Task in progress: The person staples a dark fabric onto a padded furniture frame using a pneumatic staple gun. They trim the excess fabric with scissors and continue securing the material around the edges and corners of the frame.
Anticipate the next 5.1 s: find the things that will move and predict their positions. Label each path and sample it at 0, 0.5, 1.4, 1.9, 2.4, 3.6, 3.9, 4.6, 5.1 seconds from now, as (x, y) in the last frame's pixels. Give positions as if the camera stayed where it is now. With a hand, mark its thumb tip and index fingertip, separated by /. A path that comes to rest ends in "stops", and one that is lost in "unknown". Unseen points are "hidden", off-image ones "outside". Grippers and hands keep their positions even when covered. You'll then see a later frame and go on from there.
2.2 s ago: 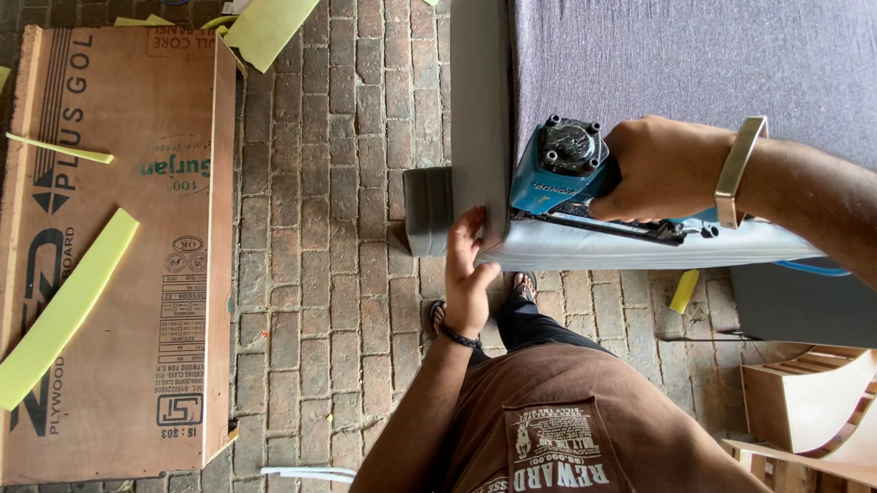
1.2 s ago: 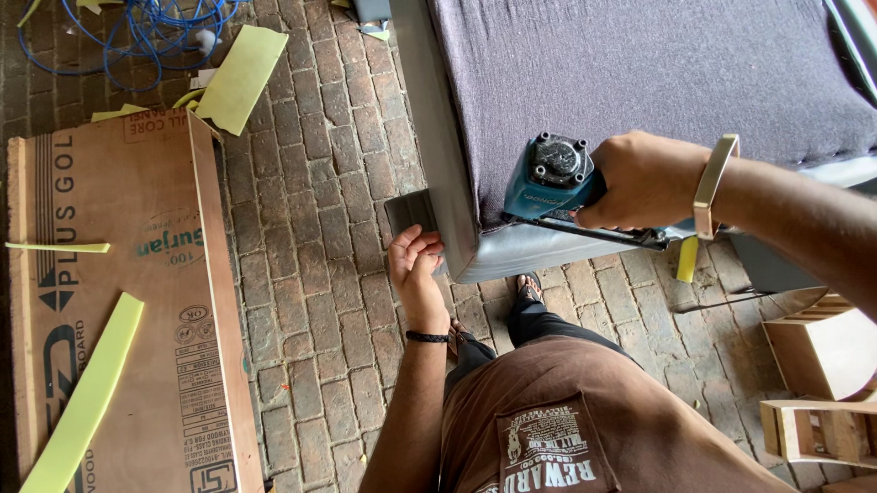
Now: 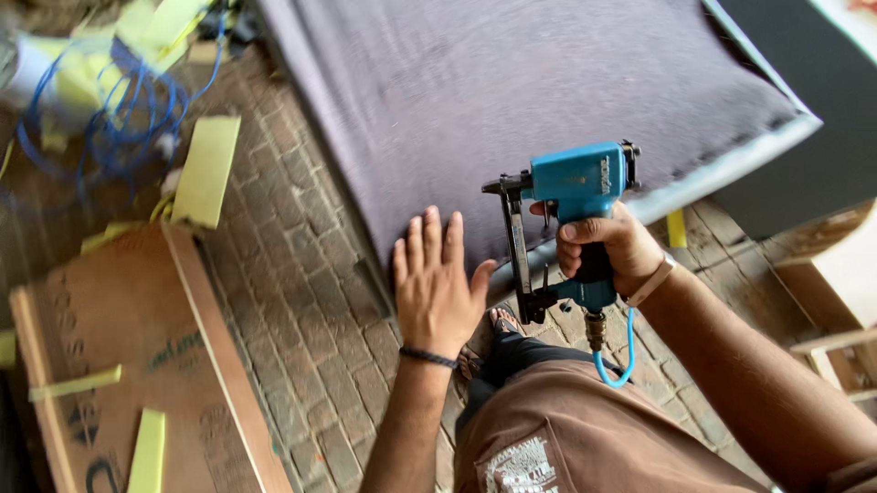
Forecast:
blue pneumatic staple gun: (573, 212) outside outside outside outside outside outside outside outside
blue air hose: (619, 377) (757, 341) outside outside outside outside outside outside outside
left hand: (485, 256)/(450, 212) (553, 243)/(497, 189) (743, 16)/outside outside outside outside outside outside outside
right hand: (572, 235)/(545, 211) (868, 238)/(867, 199) outside outside outside outside outside outside outside

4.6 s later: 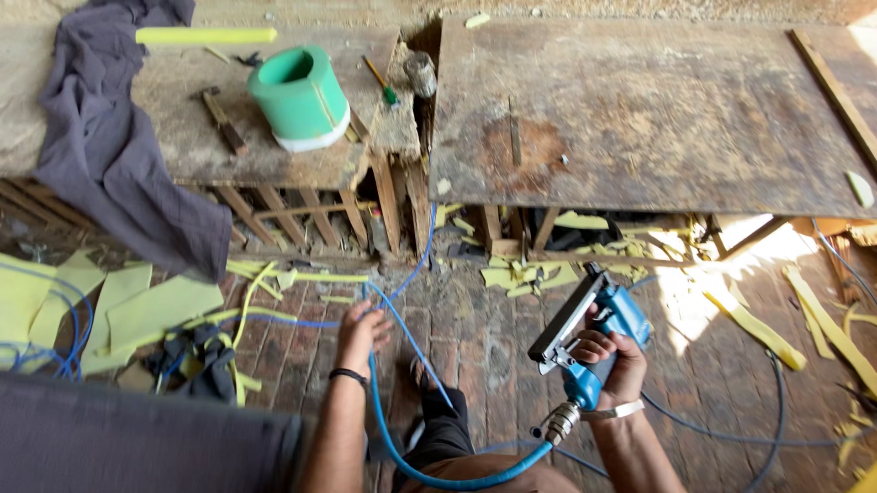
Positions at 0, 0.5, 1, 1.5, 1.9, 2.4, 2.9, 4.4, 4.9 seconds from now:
blue pneumatic staple gun: (592, 333) (458, 153) (391, 81) (359, 57) (371, 55) (398, 51) (405, 30) outside (388, 31)
blue air hose: (391, 445) (377, 255) (362, 149) (339, 114) (351, 115) (363, 97) (354, 91) (373, 24) (365, 84)
left hand: (376, 310)/(365, 299) (426, 160)/(417, 127) (362, 98)/(352, 75) (335, 69)/(323, 47) (355, 60)/(339, 61) (358, 48)/(361, 59) (359, 60)/(350, 72) (297, 101)/(297, 105) (320, 60)/(323, 65)
right hand: (614, 336)/(593, 310) (452, 156)/(447, 145) (385, 80)/(376, 80) (358, 59)/(347, 63) (378, 63)/(365, 63) (405, 53)/(390, 51) (416, 42)/(406, 37) (420, 1)/outside (398, 26)/(385, 26)

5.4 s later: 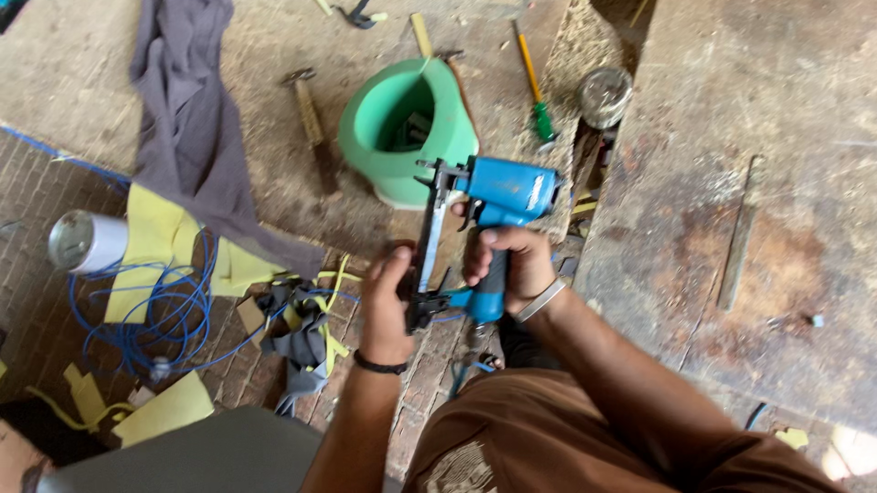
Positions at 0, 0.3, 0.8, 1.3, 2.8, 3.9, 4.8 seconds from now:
blue pneumatic staple gun: (480, 226) (467, 311) (510, 326) (604, 323) (743, 275) (768, 306) (742, 264)
blue air hose: (459, 377) (448, 467) (507, 492) outside (663, 456) (665, 458) (604, 430)
left hand: (399, 251)/(417, 251) (398, 334)/(445, 353) (433, 329)/(477, 358) (529, 365)/(556, 341) (651, 371)/(599, 355) (795, 339)/(762, 310) (581, 351)/(593, 312)
right hand: (487, 236)/(456, 214) (475, 326)/(440, 297) (518, 347)/(481, 319) (625, 344)/(568, 320) (757, 288)/(713, 257) (796, 333)/(756, 309) (753, 271)/(724, 238)

